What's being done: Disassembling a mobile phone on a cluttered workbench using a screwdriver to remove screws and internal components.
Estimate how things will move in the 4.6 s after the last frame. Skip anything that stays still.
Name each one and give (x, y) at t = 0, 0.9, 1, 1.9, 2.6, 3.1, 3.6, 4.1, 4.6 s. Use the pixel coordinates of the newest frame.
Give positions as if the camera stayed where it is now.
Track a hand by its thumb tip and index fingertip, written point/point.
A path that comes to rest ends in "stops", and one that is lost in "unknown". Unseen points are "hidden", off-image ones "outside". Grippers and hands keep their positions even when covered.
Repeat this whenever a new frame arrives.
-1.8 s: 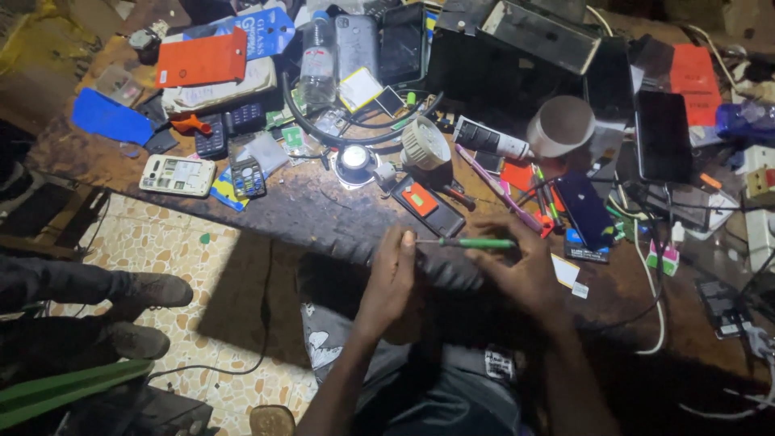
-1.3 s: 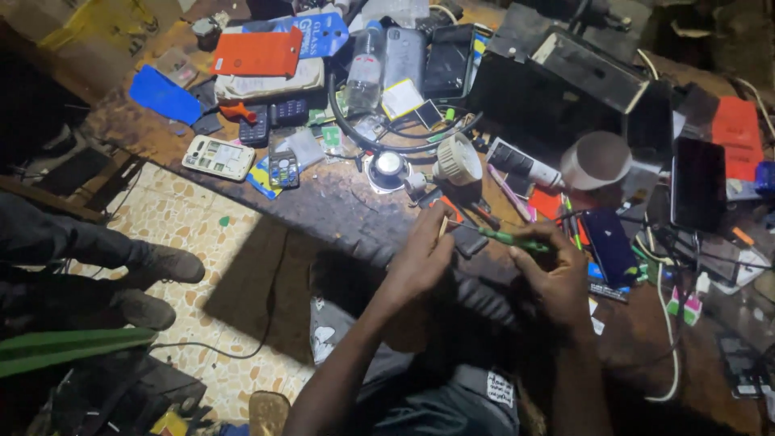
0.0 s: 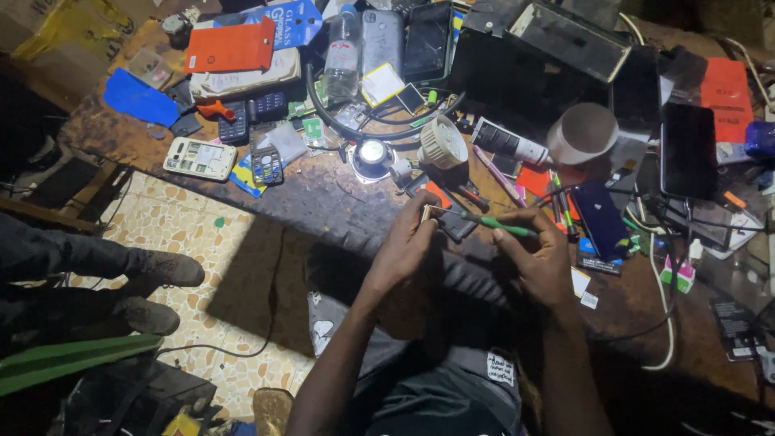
green screwdriver: (488, 222) (485, 226) (486, 228) (486, 227) (501, 225) (512, 230) (511, 248) (510, 258) (492, 245)
gold keypad phone with black front: (426, 218) (425, 220) (426, 220) (424, 224) (418, 225) (439, 258) (427, 264) (425, 271) (422, 254)
left hand: (433, 223)/(444, 209) (433, 223)/(440, 214) (431, 225)/(440, 215) (429, 228)/(441, 216) (423, 222)/(433, 198) (449, 235)/(462, 204) (437, 241)/(463, 217) (435, 252)/(464, 226) (435, 242)/(444, 233)
right hand: (496, 231)/(502, 215) (497, 228)/(498, 220) (493, 229)/(495, 226) (497, 232)/(495, 225) (509, 236)/(514, 217) (518, 241)/(524, 225) (522, 255)/(526, 243) (518, 263)/(521, 251) (482, 251)/(486, 251)

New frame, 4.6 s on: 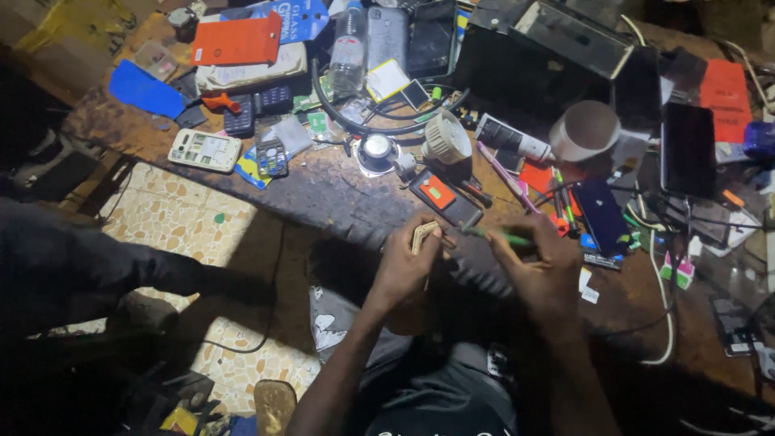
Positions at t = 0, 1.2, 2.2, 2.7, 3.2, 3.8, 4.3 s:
green screwdriver: (494, 236) (480, 226) (482, 225) (510, 220) (533, 224) (477, 271) (478, 270)
gold keypad phone with black front: (424, 245) (418, 233) (419, 229) (423, 254) (443, 249) (428, 252) (428, 256)
left hand: (438, 232)/(446, 225) (433, 235)/(440, 220) (428, 223)/(440, 213) (434, 226)/(449, 201) (451, 206)/(471, 200) (403, 194)/(462, 205) (406, 198)/(461, 209)
right hand: (484, 242)/(488, 242) (491, 239)/(488, 230) (488, 238)/(493, 223) (516, 230)/(524, 215) (533, 236)/(544, 220) (480, 284)/(492, 268) (484, 299)/(495, 280)

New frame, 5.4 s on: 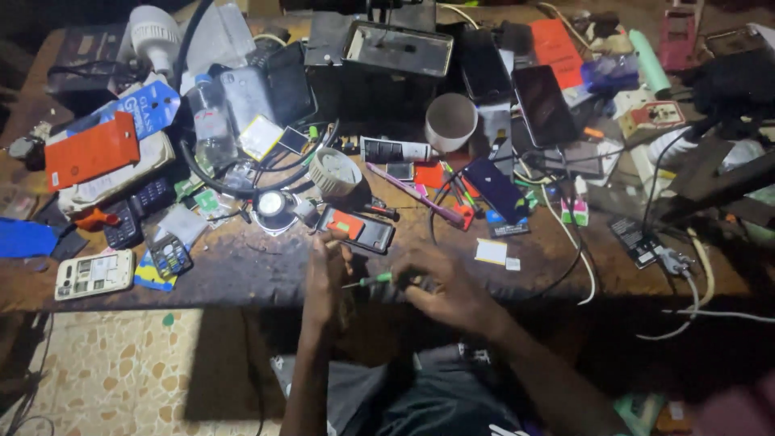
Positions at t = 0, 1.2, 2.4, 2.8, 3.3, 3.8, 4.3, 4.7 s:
green screwdriver: (381, 279) (395, 240) (422, 228) (415, 229) (423, 199) (405, 209) stops
gold keypad phone with black front: (343, 288) (346, 238) (347, 241) (364, 283) (352, 286) (279, 243) (287, 249) (283, 259)
blue keypad phone: (495, 188) (495, 188) (495, 188) (495, 188) (495, 188) (490, 178) (513, 179) (433, 232)
dark blue phone back cover: (495, 187) (495, 187) (495, 187) (495, 187) (495, 187) (490, 177) (513, 178) (439, 231)
left hand: (312, 239)/(347, 237) (324, 193)/(348, 193) (308, 190)/(351, 190) (352, 228)/(373, 213) (331, 232)/(357, 223) (282, 221)/(247, 214) (274, 224)/(251, 221) (421, 230)/(432, 218)
right hand: (393, 292)/(390, 266) (400, 244)/(398, 226) (423, 235)/(422, 218) (417, 235)/(415, 220) (428, 209)/(430, 197) (474, 190)/(488, 169) (504, 190)/(520, 165) (437, 237)/(439, 205)

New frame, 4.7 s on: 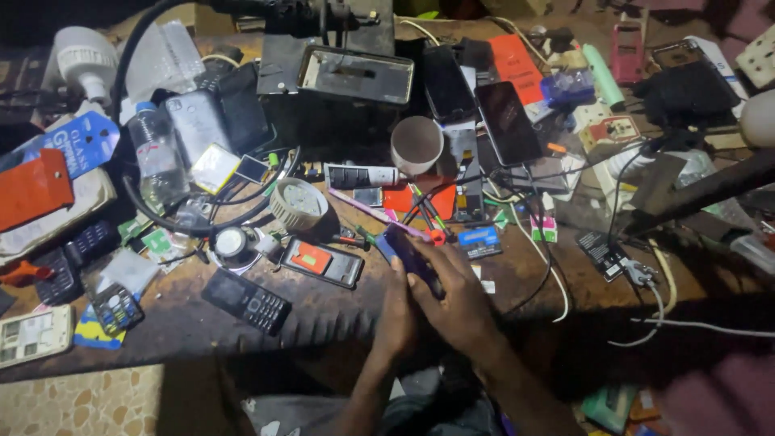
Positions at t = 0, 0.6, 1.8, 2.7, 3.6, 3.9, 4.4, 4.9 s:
blue keypad phone: (408, 260) (403, 251) (407, 259) (401, 269) (400, 286) (399, 281) (402, 267) (404, 267)
dark blue phone back cover: (414, 259) (473, 206) stops
red phone battery: hidden (412, 265) (414, 274) (407, 281) (405, 296) (404, 291) (407, 282) (409, 286)
red phone battery: hidden hidden (499, 120) (575, 75) (528, 82) (527, 159) (469, 225) (422, 277)
left hand: (395, 263)/(406, 246) (409, 242)/(427, 231) (387, 240)/(434, 243) (378, 254)/(431, 253) (374, 272)/(423, 269) (375, 267)/(426, 265) (372, 252)/(438, 251) (386, 254)/(420, 250)
right hand: (413, 272)/(413, 237) (487, 151)/(499, 131) (498, 143)/(487, 117) (591, 64)/(577, 59) (517, 106)/(512, 89) (555, 151)/(545, 165) (447, 275)/(460, 271) (413, 291)/(400, 267)

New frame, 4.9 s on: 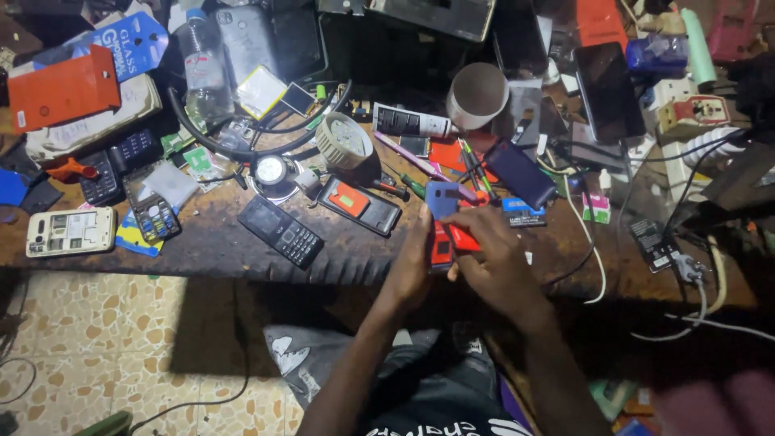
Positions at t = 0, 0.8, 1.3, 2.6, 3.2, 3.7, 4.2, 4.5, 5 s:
blue keypad phone: (441, 225) (407, 231) (428, 237) (414, 245) (396, 246) stops
red phone battery: (441, 246) (460, 190) stops
red phone battery: (463, 236) (499, 169) (426, 253) hidden hidden hidden hidden hidden hidden
left hand: (427, 208)/(460, 210) (389, 209)/(440, 216) (413, 221)/(452, 234) (401, 245)/(407, 229) (376, 247)/(397, 227) stops
right hand: (450, 249)/(442, 222) (466, 174)/(490, 153) (436, 260)/(437, 232) (430, 254)/(419, 235) (409, 252)/(396, 235) (411, 256)/(406, 226) (414, 253)/(404, 225) (406, 252)/(397, 242) (409, 254)/(397, 228)

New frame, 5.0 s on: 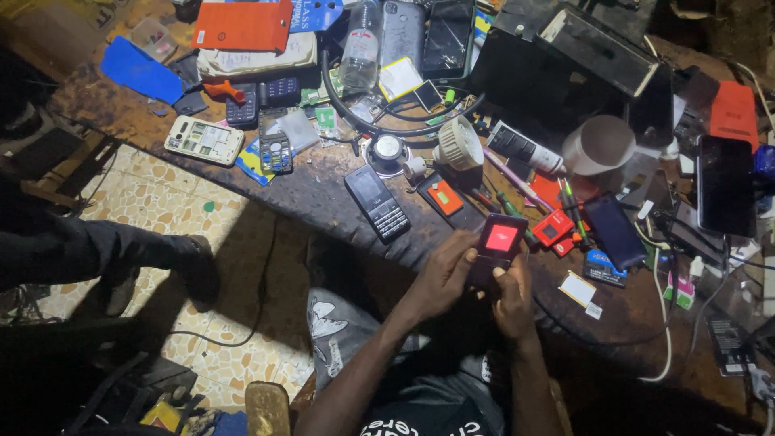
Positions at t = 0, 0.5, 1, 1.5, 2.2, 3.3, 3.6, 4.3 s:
green screwdriver: (511, 210) (511, 210) (511, 210) (511, 210) (556, 242) (503, 270) (496, 261) (504, 246)
gold keypad phone with black front: (377, 203) (377, 203) (368, 189) (360, 183) (423, 214) (436, 238) (439, 236) (434, 223)
blue keypad phone: (495, 253) (551, 242) (607, 249) stops
left hand: (476, 250)/(492, 238) (422, 220)/(388, 191) (395, 205)/(362, 161) (383, 187)/(342, 144) (397, 202)/(439, 194) (410, 222)/(454, 222) (419, 233)/(436, 210) (414, 217)/(451, 226)
right hand: (497, 266)/(491, 238) (553, 259)/(561, 245) (603, 259)/(627, 254) (547, 250)/(564, 240) (571, 252)/(579, 251) (518, 286)/(524, 286) (505, 272)/(509, 271) (501, 246)/(509, 254)

